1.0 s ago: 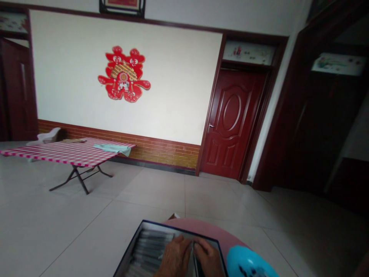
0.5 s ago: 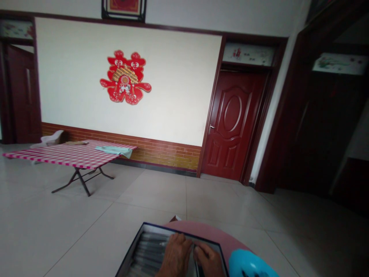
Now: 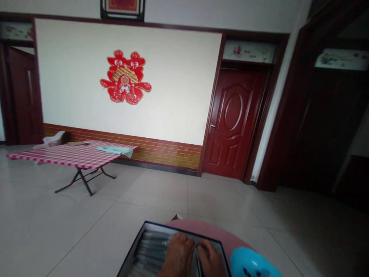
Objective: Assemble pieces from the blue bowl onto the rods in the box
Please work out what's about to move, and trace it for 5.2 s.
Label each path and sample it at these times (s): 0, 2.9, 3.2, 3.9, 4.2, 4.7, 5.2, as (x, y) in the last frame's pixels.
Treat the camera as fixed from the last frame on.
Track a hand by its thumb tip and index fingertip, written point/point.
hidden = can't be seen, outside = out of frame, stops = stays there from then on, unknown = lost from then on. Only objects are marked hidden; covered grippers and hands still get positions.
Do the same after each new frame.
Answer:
clear pen with dark refill: (195, 246) (186, 245) (190, 250) (193, 253) (193, 252) (194, 246) (192, 246)
left hand: (191, 248)/(194, 250) (188, 247)/(191, 245) (190, 251)/(194, 248) (191, 255)/(194, 253) (191, 254)/(198, 248) (190, 250)/(198, 240) (186, 250)/(192, 246)
right hand: (199, 244)/(196, 246) outside outside outside (225, 240)/(222, 233) (201, 240)/(200, 235) (196, 241)/(196, 238)

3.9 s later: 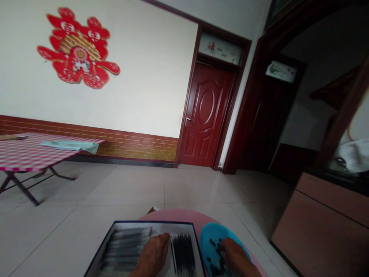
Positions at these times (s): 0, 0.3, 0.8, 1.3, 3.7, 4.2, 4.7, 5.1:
left hand: (166, 242)/(170, 239) (166, 241)/(173, 234) (165, 237)/(173, 226) (161, 239)/(167, 234) (171, 232)/(170, 245) (173, 233)/(168, 249) (169, 239)/(172, 230) (167, 244)/(171, 231)
right hand: (226, 252)/(224, 252) (197, 221)/(195, 215) (176, 226)/(175, 221) (171, 228)/(171, 225) (174, 223)/(168, 223) (174, 226)/(167, 232) (173, 227)/(169, 228) (175, 227)/(172, 227)

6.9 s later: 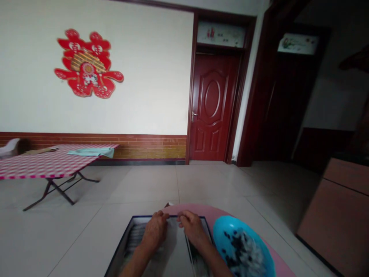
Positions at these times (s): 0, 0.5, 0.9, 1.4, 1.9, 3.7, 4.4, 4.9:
clear pen barrel: hidden hidden hidden (184, 244) (177, 231) (178, 225) (178, 226) (178, 229)
left hand: (164, 223)/(169, 218) (170, 226)/(172, 229) (171, 227)/(174, 229) (174, 217)/(179, 229) (174, 215)/(175, 223) (180, 227)/(186, 224) (179, 228)/(182, 219) (175, 226)/(181, 217)
right hand: (182, 217)/(176, 217) (189, 270)/(180, 273) outside (190, 251)/(189, 259) (184, 229)/(180, 230) unknown

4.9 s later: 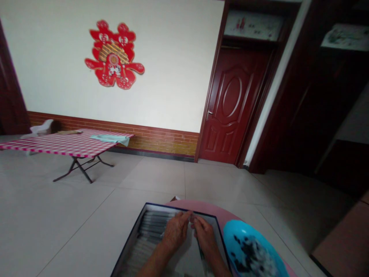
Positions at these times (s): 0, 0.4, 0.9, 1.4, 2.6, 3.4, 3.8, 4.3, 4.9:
small black pen tip: hidden hidden hidden (230, 223) (196, 218) (195, 219) (194, 221) (192, 221) hidden
left hand: (186, 220)/(193, 213) (184, 220)/(190, 214) (185, 221)/(191, 216) (186, 222)/(193, 216) (189, 223)/(194, 217) (189, 225)/(194, 220) (190, 227)/(195, 223) (189, 224)/(191, 225) (190, 225)/(192, 229)
right hand: (194, 218)/(190, 216) (223, 224)/(217, 220) (239, 241)/(241, 244) (228, 224)/(228, 225) (199, 219)/(197, 215) (196, 219)/(194, 217) (195, 220)/(193, 217) (193, 221)/(191, 222) (195, 220)/(194, 227)

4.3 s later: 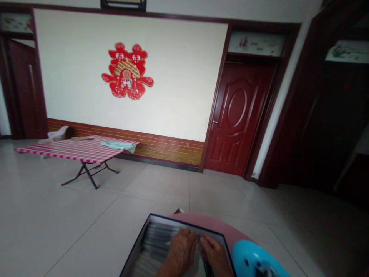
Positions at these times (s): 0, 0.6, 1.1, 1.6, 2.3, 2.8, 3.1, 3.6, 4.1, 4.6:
clear pen barrel: (196, 239) (199, 242) (198, 243) (188, 227) (193, 236) (195, 243) (196, 243) (196, 234) (195, 237) (194, 239)
left hand: (194, 241)/(197, 242) (195, 243)/(197, 247) (196, 244)/(198, 247) (191, 226)/(192, 229) (194, 239)/(197, 235) (191, 246)/(196, 243) (194, 246)/(200, 239) (193, 238)/(200, 231) unknown
right hand: (200, 238)/(197, 239) (201, 237)/(200, 245) (200, 238)/(200, 251) (201, 235)/(197, 249) (220, 255)/(210, 252) (249, 261)/(246, 264) (243, 248)/(239, 248) unknown

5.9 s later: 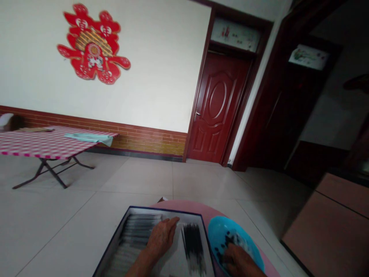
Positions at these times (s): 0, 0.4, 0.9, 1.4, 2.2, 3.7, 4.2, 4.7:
left hand: (174, 226)/(180, 219) (174, 226)/(180, 220) (174, 224)/(181, 217) (174, 225)/(178, 219) (172, 220)/(175, 223) (174, 223)/(179, 223) (180, 223)/(178, 235) (180, 224)/(178, 239)
right hand: (231, 264)/(226, 266) (200, 218)/(197, 213) (184, 216)/(184, 213) (181, 219)/(180, 216) (181, 215)/(179, 220) (185, 215)/(180, 216) unknown

